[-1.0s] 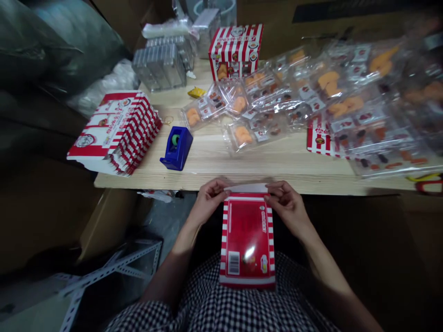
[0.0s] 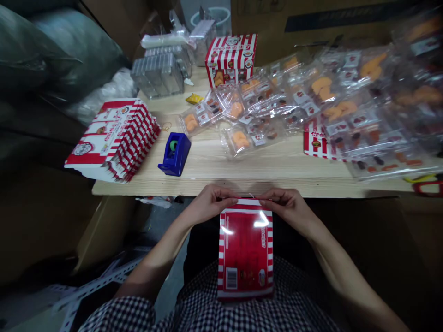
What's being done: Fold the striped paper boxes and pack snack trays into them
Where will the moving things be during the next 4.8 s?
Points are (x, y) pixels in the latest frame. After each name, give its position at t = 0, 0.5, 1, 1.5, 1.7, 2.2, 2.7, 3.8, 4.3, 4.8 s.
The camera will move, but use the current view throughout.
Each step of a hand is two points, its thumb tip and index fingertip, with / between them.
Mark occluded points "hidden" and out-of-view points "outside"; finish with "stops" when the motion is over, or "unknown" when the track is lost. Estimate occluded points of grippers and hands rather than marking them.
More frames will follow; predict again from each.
red and white striped paper box: (246, 249) (242, 252) (241, 253) (242, 250) (241, 249) (240, 250) (244, 223) (236, 224) (236, 209) (231, 213)
left hand: (239, 202)/(245, 200) (233, 206)/(242, 204) (230, 209)/(238, 206) (222, 208)/(232, 202) (223, 207)/(230, 205) (220, 216)/(226, 211) (195, 184)/(177, 166) (162, 164)/(164, 169) (189, 200)/(192, 196) (222, 210)/(208, 191)
right hand: (261, 203)/(259, 200) (261, 211)/(253, 202) (261, 215)/(250, 203) (264, 215)/(254, 206) (262, 215)/(252, 207) (260, 219)/(253, 212) (268, 219)/(265, 214) (263, 222)/(261, 215) (261, 230)/(253, 224) (251, 234)/(237, 229)

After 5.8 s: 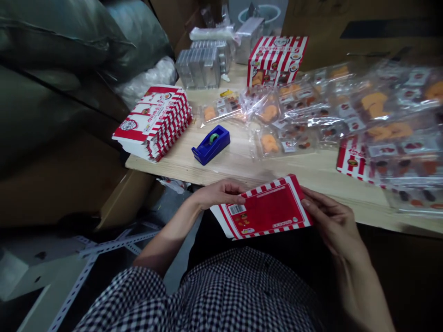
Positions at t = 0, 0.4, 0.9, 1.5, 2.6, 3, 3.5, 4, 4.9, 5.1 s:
red and white striped paper box: (264, 208) (269, 203) (270, 202) (289, 187) (299, 172) (288, 172) (286, 185) (286, 186) (271, 181) (284, 168)
clear plastic snack tray: (286, 141) (286, 141) (286, 141) (291, 136) (238, 222) (213, 162) (225, 182) (241, 181) (251, 169) hidden
left hand: (247, 202)/(253, 202) (262, 189)/(259, 190) (255, 182)/(260, 174) (269, 150)/(273, 136) (220, 216)/(226, 204) (210, 172)/(206, 165) (217, 183)/(218, 177) (230, 177)/(225, 169) (252, 171)/(257, 165) (255, 167)/(241, 138)
right hand: (305, 202)/(304, 189) (308, 203)/(308, 192) (313, 200)/(313, 190) (332, 191)/(331, 184) (268, 217)/(261, 190) (278, 189)/(276, 150) (278, 203)/(269, 164) (274, 204)/(267, 167) (262, 196)/(266, 157) (262, 181)/(300, 141)

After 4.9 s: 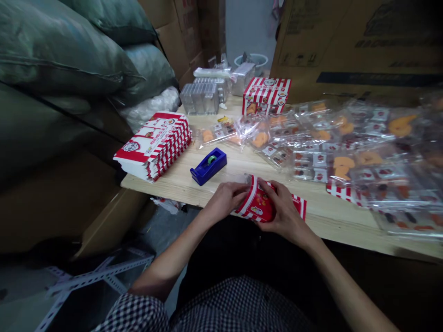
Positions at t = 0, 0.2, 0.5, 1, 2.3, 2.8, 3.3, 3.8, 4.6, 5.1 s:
red and white striped paper box: (267, 203) (278, 191) (276, 239) (266, 261) (264, 265) (265, 267) (263, 268) (263, 266) (262, 268) (265, 271)
left hand: (248, 193)/(253, 187) (251, 190)/(238, 163) (250, 213)/(239, 179) (247, 242)/(254, 220) (247, 234)/(243, 245) (246, 237)/(243, 220) (243, 232)/(244, 240) (246, 229)/(245, 215) (251, 236)/(254, 230) (254, 236)/(261, 232)
right hand: (258, 218)/(261, 180) (258, 203)/(290, 167) (282, 235)/(316, 206) (287, 241)/(275, 230) (279, 242)/(274, 240) (284, 248)/(280, 249) (282, 247)/(276, 244) (280, 238)/(281, 216) (279, 243)/(271, 235) (282, 244)/(276, 242)

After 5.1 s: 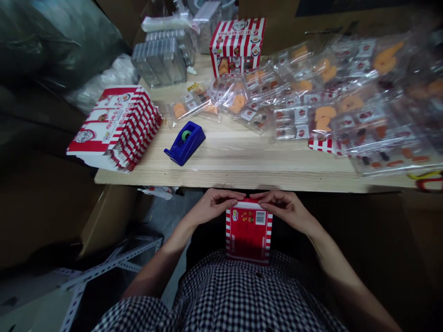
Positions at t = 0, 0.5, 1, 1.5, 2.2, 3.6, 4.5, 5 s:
left hand: (238, 203)/(245, 198) (241, 197)/(248, 195) (241, 200)/(246, 196) (233, 213)/(247, 201) (235, 203)/(244, 200) (227, 211)/(233, 207) (173, 148)/(172, 151) (169, 160)/(169, 165)
right hand: (264, 205)/(259, 204) (263, 198)/(255, 196) (264, 202)/(254, 198) (269, 210)/(257, 202) (267, 210)/(255, 202) (258, 216)/(249, 207) (263, 214)/(257, 208) (267, 214)/(262, 207)

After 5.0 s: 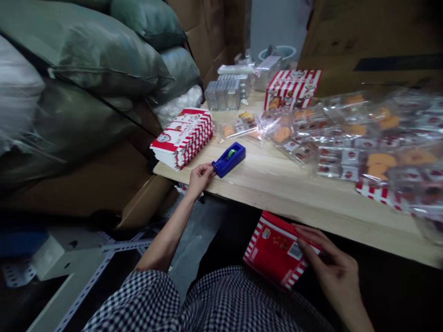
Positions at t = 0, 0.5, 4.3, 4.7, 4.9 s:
red and white striped paper box: (280, 251) (273, 231) hidden hidden hidden
red and white striped paper box: (178, 130) (178, 130) (178, 130) (236, 130) (296, 191)
left hand: (215, 168)/(212, 172) (261, 218)/(263, 225) (184, 142)/(178, 149) (207, 176)/(216, 161) (266, 221)/(265, 194)
right hand: (300, 244)/(296, 234) (286, 245)/(281, 234) unknown

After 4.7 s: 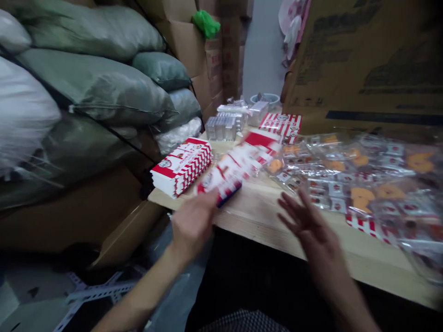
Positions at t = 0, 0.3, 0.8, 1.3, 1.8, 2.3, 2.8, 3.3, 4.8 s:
red and white striped paper box: (239, 166) (296, 226) (299, 275) (309, 269) (288, 266) (330, 266) (300, 264) (314, 279) (288, 274)
left hand: (212, 210)/(222, 196) (270, 259)/(268, 229) (300, 277)/(285, 241) outside/(294, 242) (298, 274)/(292, 252) (291, 260)/(285, 225) (315, 283)/(294, 240) (300, 281)/(296, 239) (270, 250)/(270, 228)
right hand: (289, 221)/(287, 197) (312, 239)/(311, 225) (326, 265)/(321, 246) (305, 279)/(299, 242) (309, 253)/(315, 233) (339, 267)/(332, 261) unknown

